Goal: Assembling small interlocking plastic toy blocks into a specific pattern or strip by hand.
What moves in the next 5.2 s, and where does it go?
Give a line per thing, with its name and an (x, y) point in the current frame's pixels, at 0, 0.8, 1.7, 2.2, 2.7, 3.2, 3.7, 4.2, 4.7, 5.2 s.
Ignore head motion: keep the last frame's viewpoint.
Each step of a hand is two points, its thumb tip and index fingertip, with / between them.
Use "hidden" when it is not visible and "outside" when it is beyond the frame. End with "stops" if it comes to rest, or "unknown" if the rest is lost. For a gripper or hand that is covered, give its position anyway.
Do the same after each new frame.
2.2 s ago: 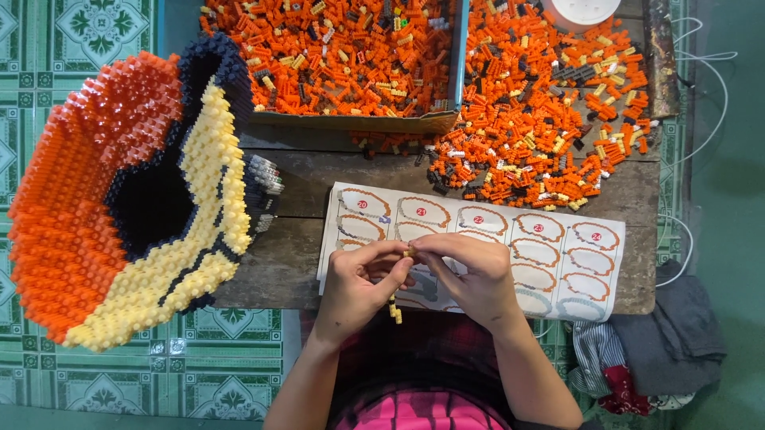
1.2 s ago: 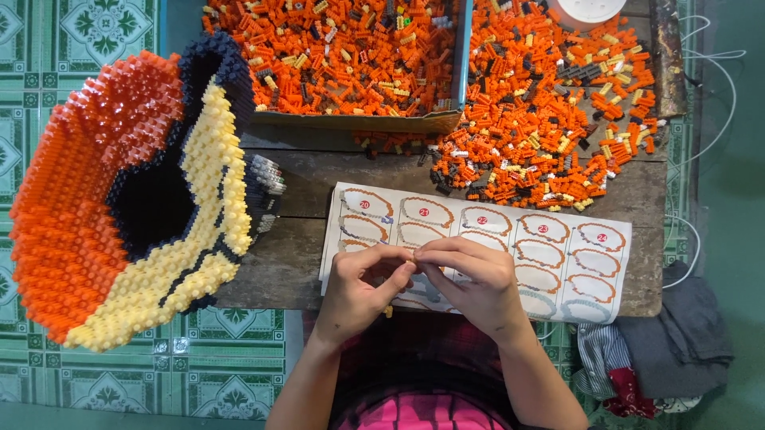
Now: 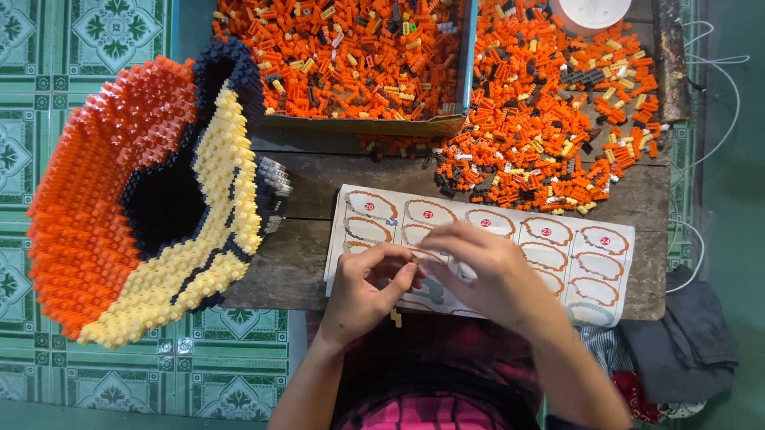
yellow toy block strip: (398, 305) (402, 282) (397, 309) (395, 308) (395, 307) (412, 262) (396, 301) (400, 283) stops
left hand: (417, 266)/(420, 264) (410, 263)/(412, 259) (418, 264)/(425, 257) (416, 263)/(424, 257) (418, 262)/(424, 258) (418, 259)/(424, 259) (416, 257)/(421, 257) (410, 258)/(413, 253) (409, 259)/(412, 255) (411, 259)/(419, 245)
right hand: (431, 258)/(421, 245) (406, 177)/(412, 168) (433, 255)/(425, 256) (432, 254)/(425, 255) (433, 255)/(426, 256) (432, 259)/(424, 256) (432, 245)/(422, 242) (429, 159)/(434, 157) (431, 159)/(427, 151) (430, 238)/(423, 230)

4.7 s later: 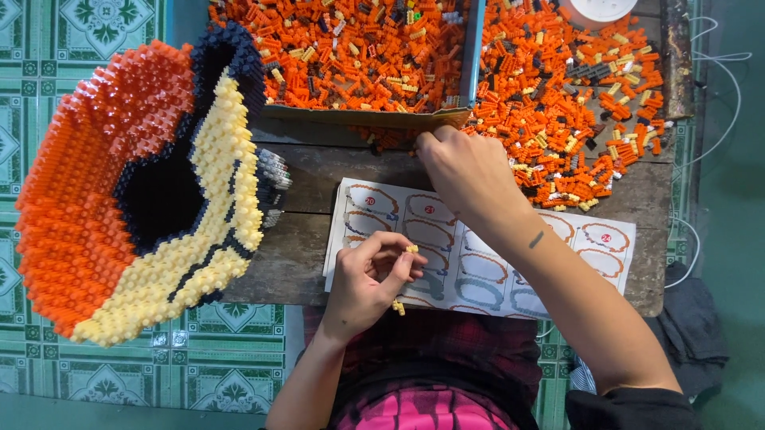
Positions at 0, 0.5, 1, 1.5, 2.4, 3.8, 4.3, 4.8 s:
yellow toy block strip: (404, 279) (403, 279) (402, 279) (401, 279) (401, 276) (389, 285) (409, 271) (407, 274)
left hand: (412, 255)/(415, 251) (415, 255)/(422, 241) (415, 255)/(420, 242) (413, 253)/(418, 242) (413, 254)/(417, 247) (391, 241)/(397, 236) (413, 241)/(421, 230) (412, 254)/(426, 245)
right hand: (435, 153)/(430, 145) (434, 234)/(427, 225) (437, 244)/(428, 239) (433, 245)/(424, 238) (430, 253)/(424, 243) (393, 158)/(375, 138) (427, 196)/(424, 188) (452, 243)/(444, 236)

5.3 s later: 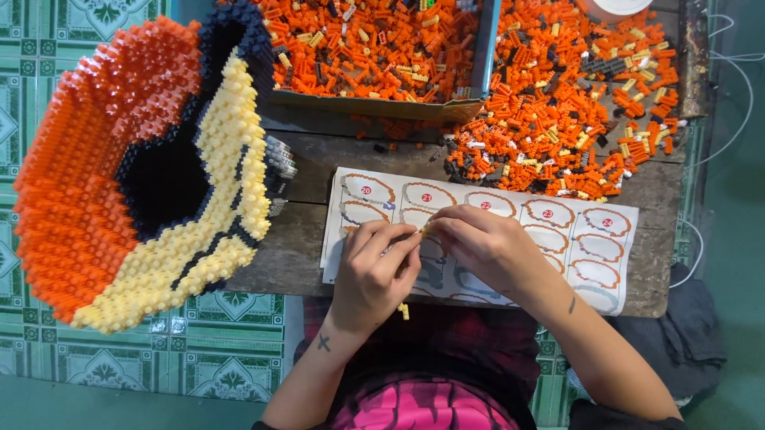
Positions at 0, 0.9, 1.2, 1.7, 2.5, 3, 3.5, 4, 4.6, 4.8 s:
yellow toy block strip: (411, 268) (409, 265) (408, 255) (399, 243) (393, 219) stops
left hand: (416, 244)/(422, 236) (415, 242)/(420, 235) (412, 240)/(411, 236) (383, 231)/(377, 209) (384, 230)/(384, 209) (412, 237)/(383, 206) stops
right hand: (440, 236)/(434, 226) (437, 234)/(430, 228) (428, 280)/(435, 267) (429, 289)/(434, 280) (436, 242)/(437, 242) (433, 245)/(436, 237) (433, 245)/(435, 236) (420, 248)/(420, 234) (409, 245)/(408, 230) (411, 244)/(408, 230)

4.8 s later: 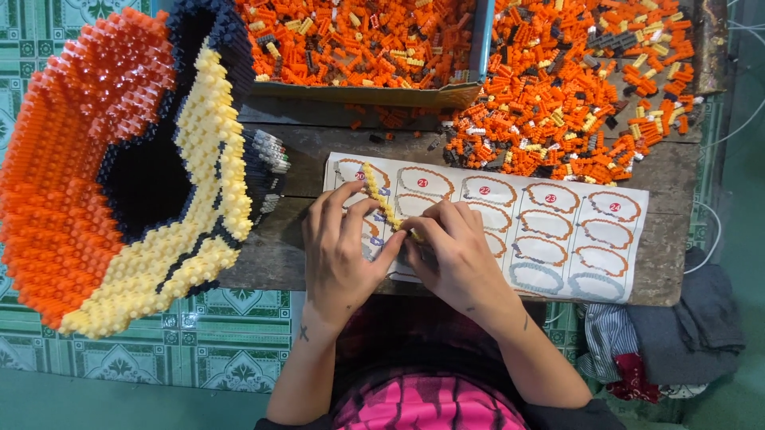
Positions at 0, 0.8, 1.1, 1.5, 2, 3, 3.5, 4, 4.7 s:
right hand: (407, 238)/(403, 224) (413, 244)/(398, 217) (413, 245)/(396, 216) (414, 244)/(396, 208) (415, 246)/(396, 206) (410, 244)/(394, 199) (409, 243)/(396, 197) (403, 241)/(395, 196) (402, 240)/(390, 191)

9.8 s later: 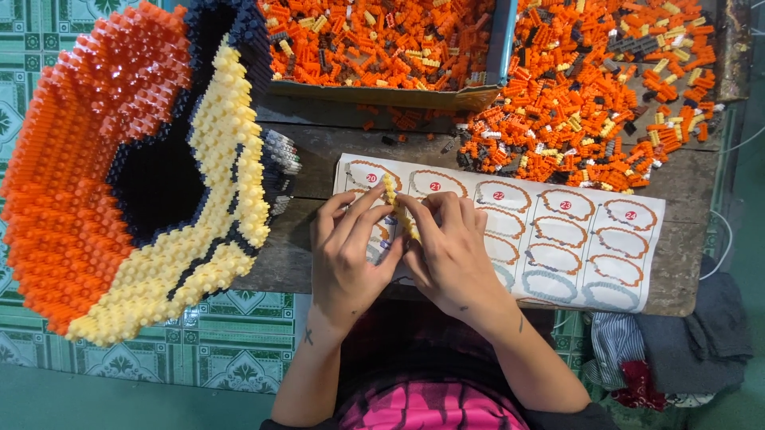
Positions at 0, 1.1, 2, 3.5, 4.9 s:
yellow toy block strip: (398, 207) (400, 208) (400, 209) (392, 216) (420, 293)
left hand: (402, 237)/(394, 209) (402, 239)/(396, 211) (403, 240)/(397, 214) (401, 224)/(384, 195) (452, 247)/(458, 243)
right hand: (409, 241)/(398, 194) (409, 242)/(400, 189) (411, 242)/(403, 186) (421, 244)/(406, 198) (460, 237)/(454, 236)

